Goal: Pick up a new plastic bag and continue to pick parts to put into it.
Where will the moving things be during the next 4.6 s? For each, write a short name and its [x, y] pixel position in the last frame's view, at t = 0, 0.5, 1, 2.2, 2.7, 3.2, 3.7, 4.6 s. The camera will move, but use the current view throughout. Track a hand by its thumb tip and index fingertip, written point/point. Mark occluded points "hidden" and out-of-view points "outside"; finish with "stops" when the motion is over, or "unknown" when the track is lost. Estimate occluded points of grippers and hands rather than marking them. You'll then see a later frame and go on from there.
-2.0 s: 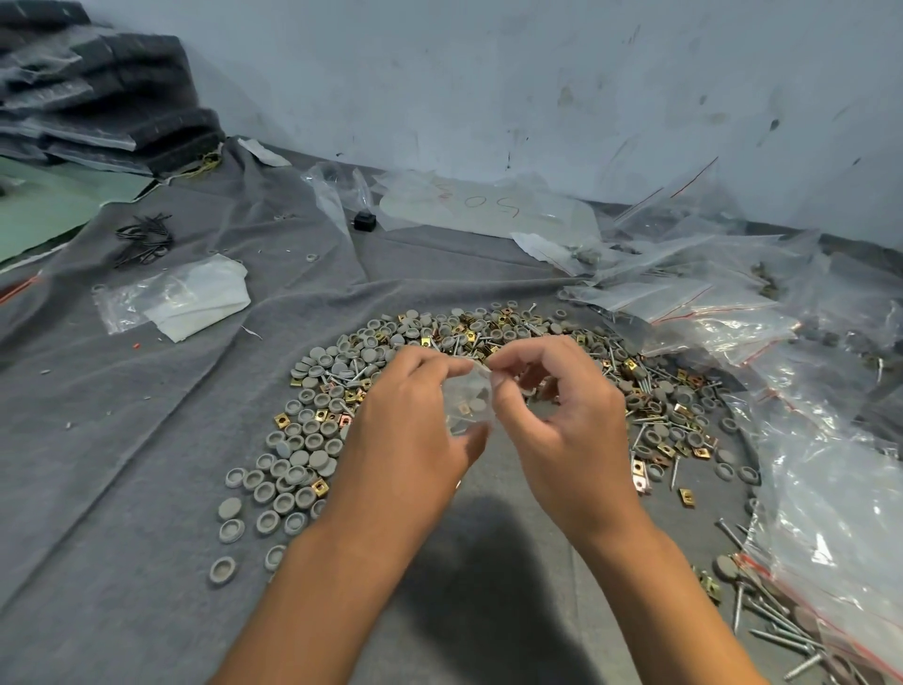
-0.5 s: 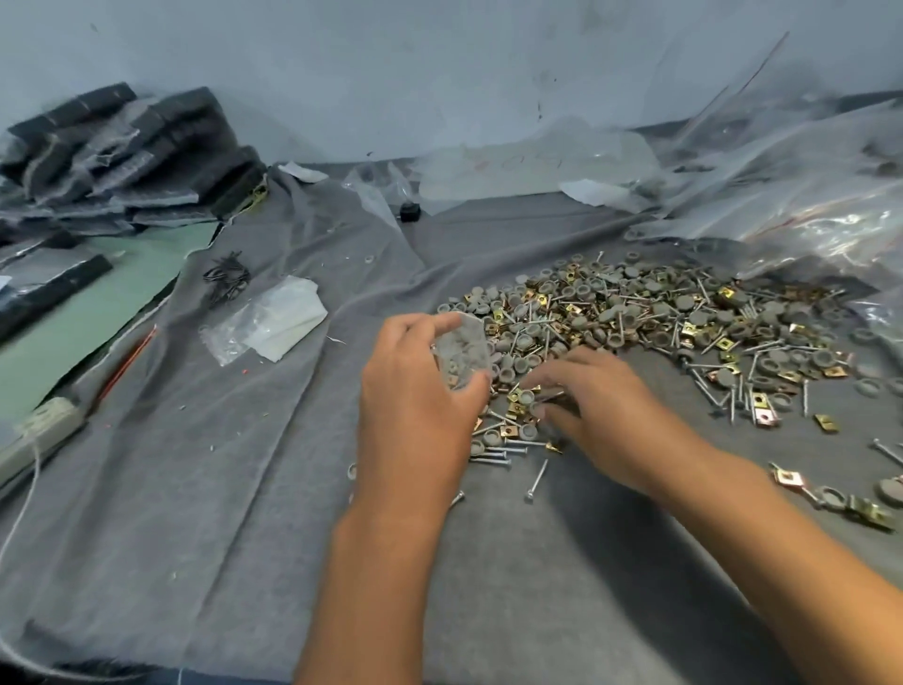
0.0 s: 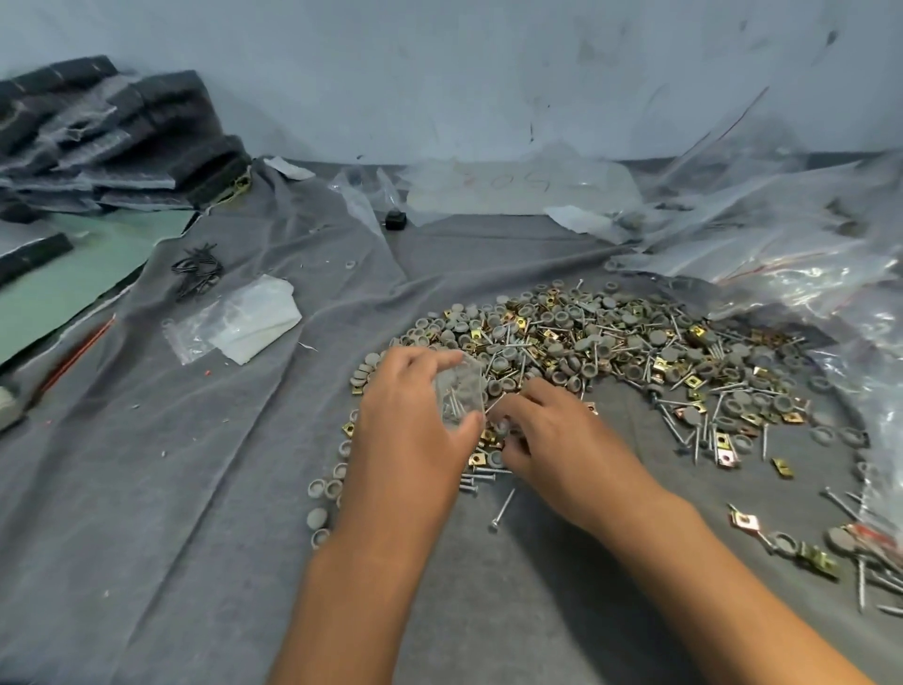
small clear zip bag: [459, 391] [478, 402] [478, 403] [487, 400] [497, 403] [502, 403] [498, 397] [511, 395]
left hand: [476, 407]/[467, 348] [488, 418]/[482, 358] [491, 422]/[487, 360] [509, 428]/[504, 365] [515, 428]/[515, 370] [517, 427]/[516, 368] [520, 415]/[517, 360] [534, 412]/[528, 355]
right hand: [502, 431]/[488, 409] [525, 426]/[508, 401] [503, 431]/[504, 419] [563, 384]/[557, 354] [583, 388]/[579, 370] [606, 366]/[599, 356] [579, 395]/[570, 390] [603, 354]/[583, 327]

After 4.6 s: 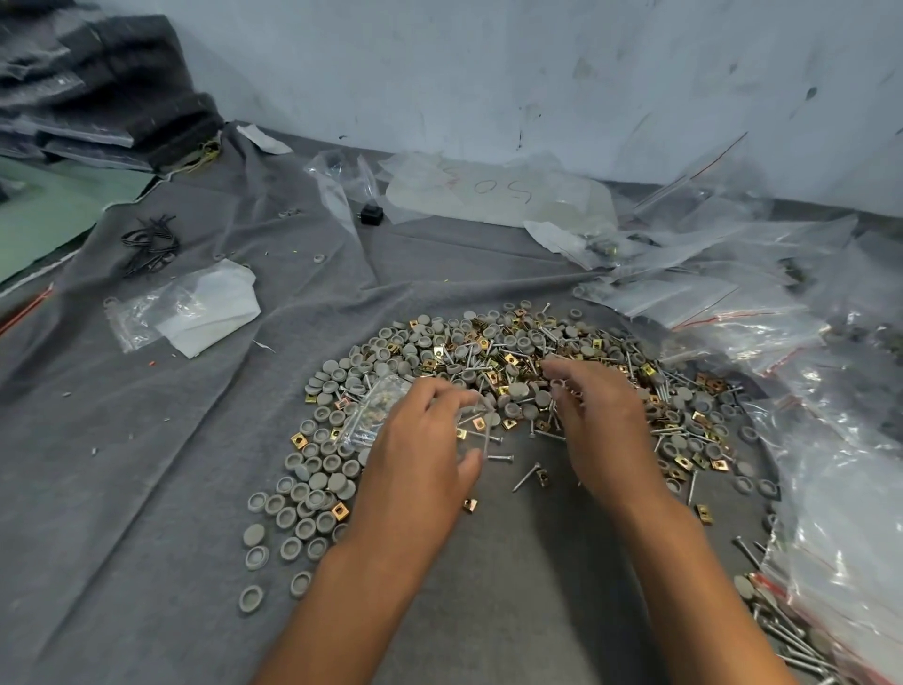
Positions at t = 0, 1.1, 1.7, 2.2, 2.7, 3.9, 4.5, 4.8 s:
small clear zip bag: [463, 427] [456, 424] [385, 373] [392, 390] [411, 405] [428, 406] stops
left hand: [483, 445]/[484, 389] [477, 437]/[470, 386] [406, 394]/[388, 338] [412, 410]/[401, 355] [428, 420]/[421, 366] [447, 426]/[439, 372] stops
right hand: [558, 390]/[542, 360] [463, 426]/[466, 391] [460, 487]/[456, 488] [458, 492]/[460, 483] [442, 400]/[438, 385] [445, 411]/[454, 392] [434, 398]/[448, 383] [439, 397]/[447, 378]

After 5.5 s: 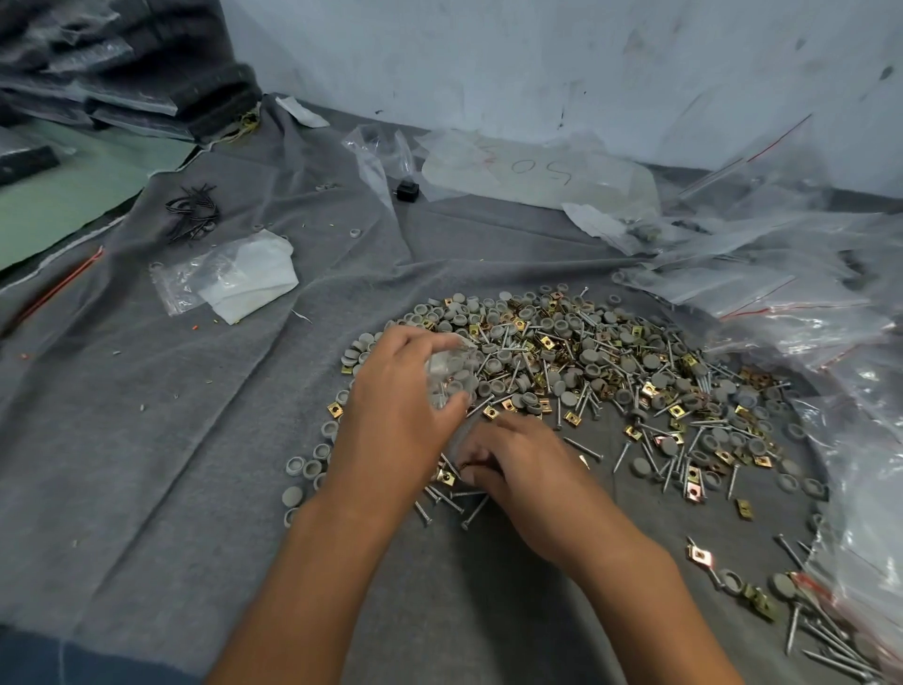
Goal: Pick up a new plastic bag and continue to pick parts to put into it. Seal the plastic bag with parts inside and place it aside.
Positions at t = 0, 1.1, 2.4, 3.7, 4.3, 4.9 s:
small clear zip bag: [451, 373] [462, 379] [563, 407] [568, 419] [557, 427] [565, 436]
left hand: [466, 390]/[461, 335] [482, 385]/[475, 336] [558, 380]/[524, 339] [550, 388]/[515, 339] [556, 393]/[514, 345] [565, 415]/[525, 354]
right hand: [457, 469]/[455, 463] [508, 379]/[484, 351] [612, 381]/[601, 366] [587, 387]/[583, 389] [574, 393]/[564, 391] [595, 406]/[571, 402]

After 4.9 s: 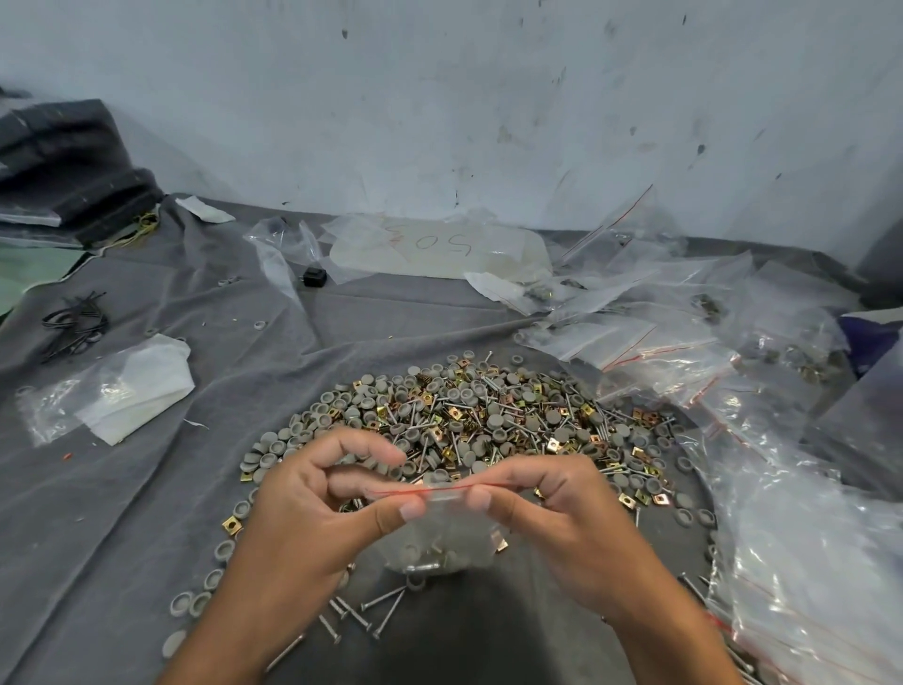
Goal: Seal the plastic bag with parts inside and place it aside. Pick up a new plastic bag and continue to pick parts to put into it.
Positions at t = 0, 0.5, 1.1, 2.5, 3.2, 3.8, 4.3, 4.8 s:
small clear zip bag: [440, 528] [441, 479] hidden hidden hidden hidden hidden hidden
small clear zip bag: hidden hidden hidden [423, 418] [465, 478] [463, 483] [441, 480] [463, 463]
left hand: [427, 513]/[401, 447] [393, 468]/[373, 403] [347, 424]/[325, 385] [427, 436]/[444, 445] [476, 486]/[484, 474] [437, 458]/[443, 446] [404, 448]/[414, 462] [418, 481]/[441, 435]
right hand: [467, 492]/[448, 490] [451, 445]/[467, 444] [627, 310]/[624, 317] [496, 475]/[487, 465] [474, 457]/[469, 485] [467, 519]/[470, 518] [457, 518]/[464, 563] [597, 542]/[594, 504]

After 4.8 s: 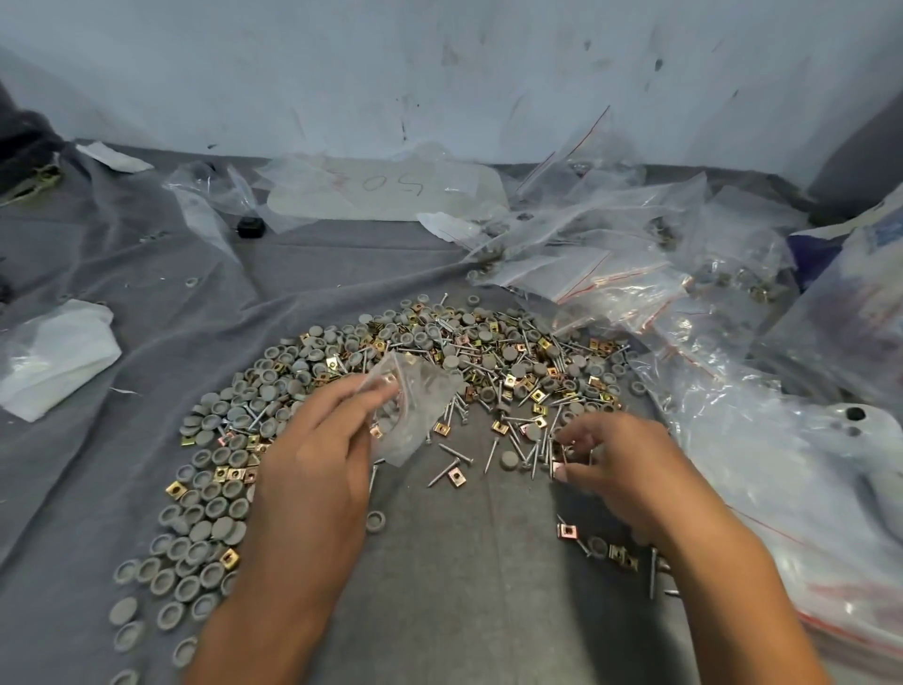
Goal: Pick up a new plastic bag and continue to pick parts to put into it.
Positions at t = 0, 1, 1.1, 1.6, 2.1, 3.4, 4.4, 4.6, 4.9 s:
small clear zip bag: [409, 405] [417, 387] [418, 389] [393, 426] [370, 415] [374, 418] [359, 421] stops
left hand: [363, 427]/[384, 379] [405, 431]/[399, 380] [411, 436]/[398, 376] [422, 443]/[404, 374] [355, 412]/[358, 369] [411, 439]/[405, 383] [389, 439]/[369, 379] stops
right hand: [552, 470]/[549, 435] [414, 421]/[402, 394] [413, 419]/[403, 403] [413, 429]/[410, 383] [409, 437]/[387, 392] [532, 406]/[511, 400] [471, 430]/[450, 438] [438, 477]/[453, 460] [447, 426]/[447, 426]

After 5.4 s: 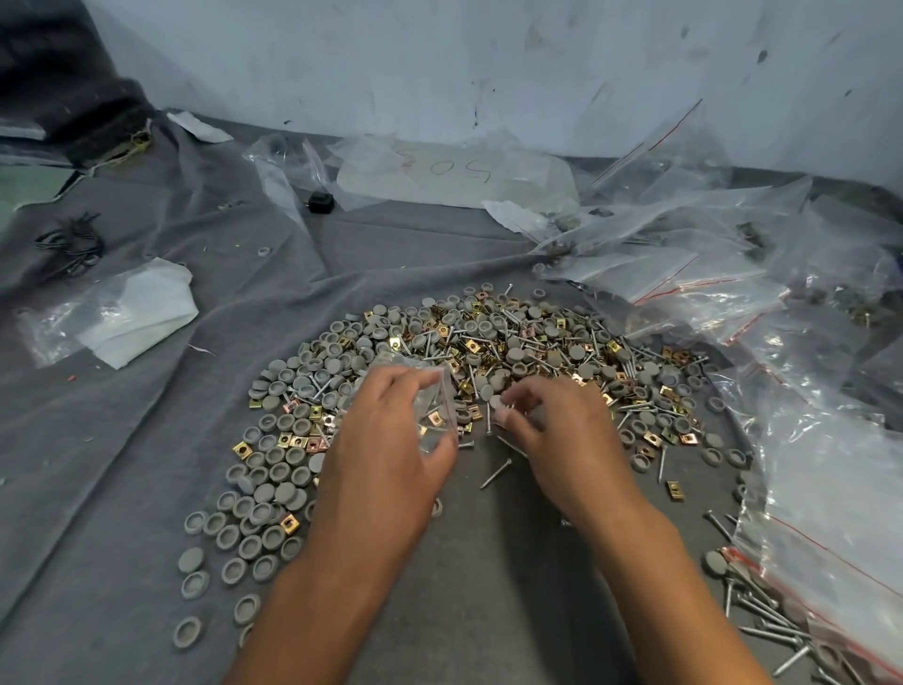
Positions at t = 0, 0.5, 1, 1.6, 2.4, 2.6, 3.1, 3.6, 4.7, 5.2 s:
left hand: [452, 430]/[439, 367] [462, 434]/[452, 370] [447, 425]/[432, 361] [439, 426]/[427, 366] [434, 426]/[419, 363] [432, 424]/[417, 364] [436, 427]/[423, 366] stops
right hand: [497, 401]/[501, 393] [442, 394]/[446, 388] [478, 416]/[479, 403] [469, 380]/[472, 375] [438, 424]/[443, 422] [439, 430]/[446, 416] [473, 385]/[467, 381] [470, 383]/[475, 360] [469, 371]/[454, 373] [503, 374]/[497, 353]

